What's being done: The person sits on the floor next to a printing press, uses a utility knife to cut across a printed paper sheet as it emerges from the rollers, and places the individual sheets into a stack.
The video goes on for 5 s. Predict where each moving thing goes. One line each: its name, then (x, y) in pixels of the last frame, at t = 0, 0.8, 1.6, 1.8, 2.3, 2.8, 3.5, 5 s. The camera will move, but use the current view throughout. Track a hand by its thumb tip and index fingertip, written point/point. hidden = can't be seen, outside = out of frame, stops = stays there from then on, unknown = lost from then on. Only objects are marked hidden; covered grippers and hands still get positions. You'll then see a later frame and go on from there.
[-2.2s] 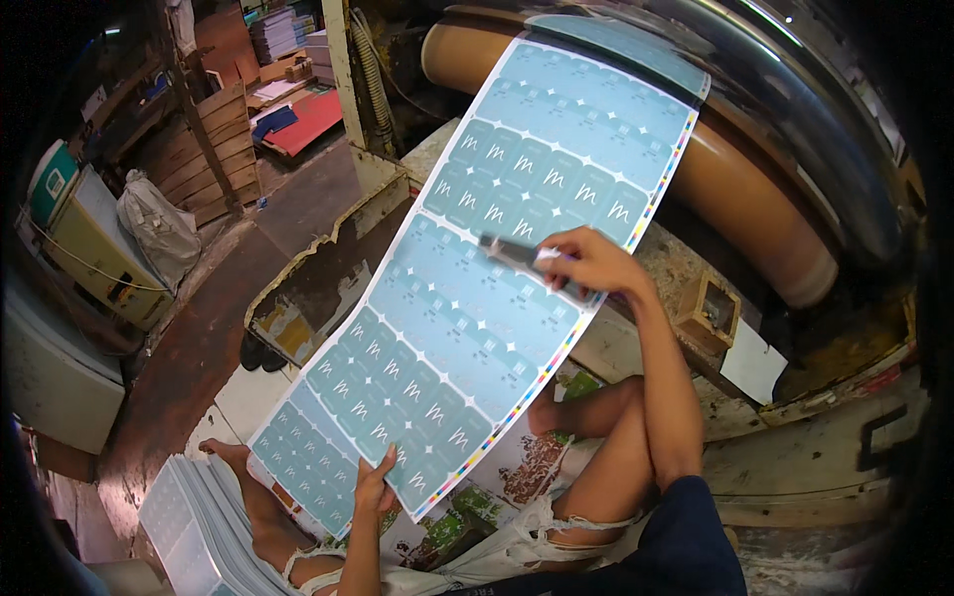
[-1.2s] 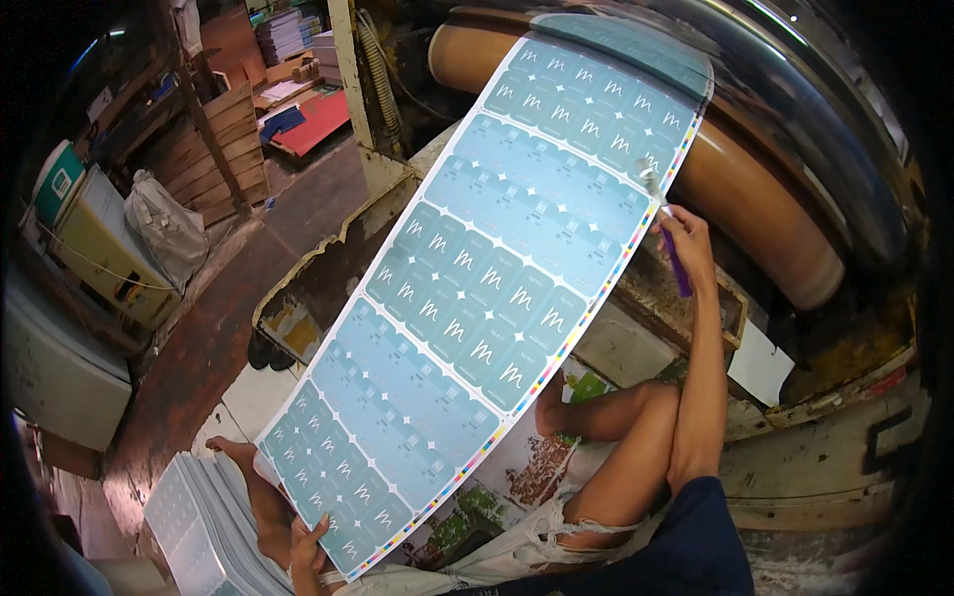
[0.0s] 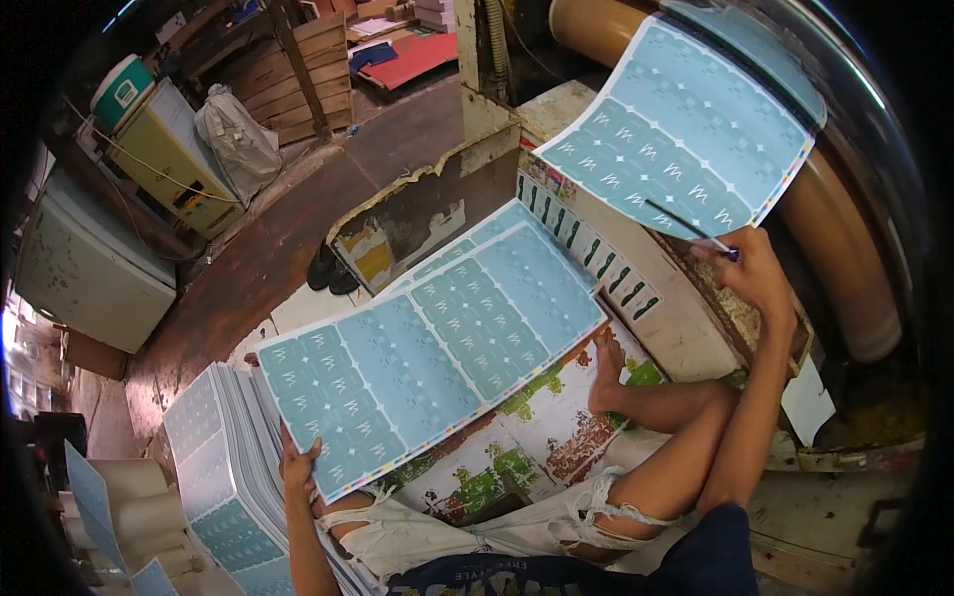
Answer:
purple-handled utility knife: (698, 234) (618, 312) (555, 375) (526, 388) (672, 195) (757, 231) (756, 200) (596, 310)
teal and blue printed sheet: (432, 355) (441, 335) (435, 325) (435, 325) (435, 325) hidden hidden hidden
teal and blue printed sheet: (686, 137) (670, 207) (679, 188) (665, 176) (603, 217) (533, 280) (471, 324) (433, 336)
teal and blue printed sheet: hidden hidden hidden hidden (730, 54) (712, 94) (717, 112) (670, 173)
left hand: (318, 441)/(310, 427) (395, 460)/(338, 424) (305, 363)/(295, 316) (376, 341)/(377, 328) (448, 394)/(436, 378) (380, 439)/(373, 419) (311, 482)/(296, 465) (405, 460)/(350, 420)
right hand: (706, 255)/(705, 246) (628, 328)/(630, 320) (575, 387)/(580, 381) (556, 402)/(561, 394) (698, 208)/(687, 207) (764, 210)/(759, 206) (758, 221)/(752, 194) (637, 328)/(646, 322)

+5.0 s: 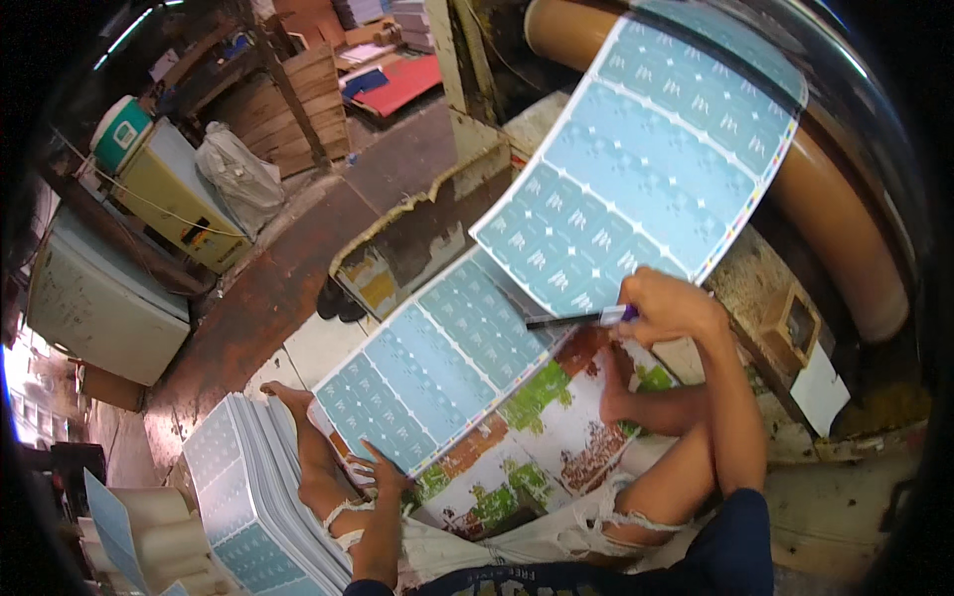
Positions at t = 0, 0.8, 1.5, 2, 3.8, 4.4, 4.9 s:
purple-handled utility knife: (589, 317) (616, 295) (809, 189) (766, 205) (678, 215) (602, 302) (560, 384)
teal and blue printed sheet: (443, 355) (397, 373) (397, 373) hidden hidden hidden hidden
teal and blue printed sheet: (648, 179) (680, 156) (665, 170) (556, 285) (481, 340) (470, 338) (473, 339)
teal and blue printed sheet: hidden hidden hidden (697, 78) (687, 139) (665, 185) (647, 214)
left hand: (423, 475)/(367, 439) (527, 367)/(521, 354) (470, 410)/(453, 384) (402, 462)/(388, 431) (367, 439)/(361, 428) (432, 465)/(374, 434) (485, 386)/(495, 388)
right hand: (629, 331)/(639, 325) (638, 315)/(646, 311) (812, 173)/(804, 169) (774, 190)/(766, 183) (685, 234)/(685, 229) (631, 311)/(635, 301) (603, 375)/(610, 368)

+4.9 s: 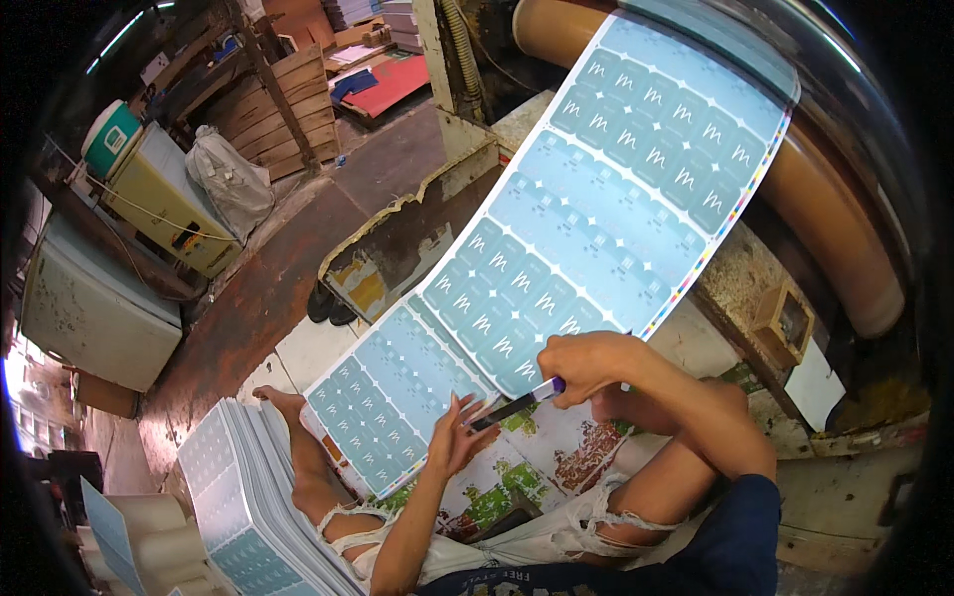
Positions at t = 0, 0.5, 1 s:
purple-handled utility knife: (519, 404) (597, 258) (755, 185)
teal and blue printed sheet: (611, 221) (578, 234) (560, 259)
left hand: (450, 401)/(464, 401) (467, 399)/(463, 386) (429, 428)/(420, 414)
right hand: (564, 395)/(572, 387) (606, 288)/(615, 287) (750, 163)/(746, 162)

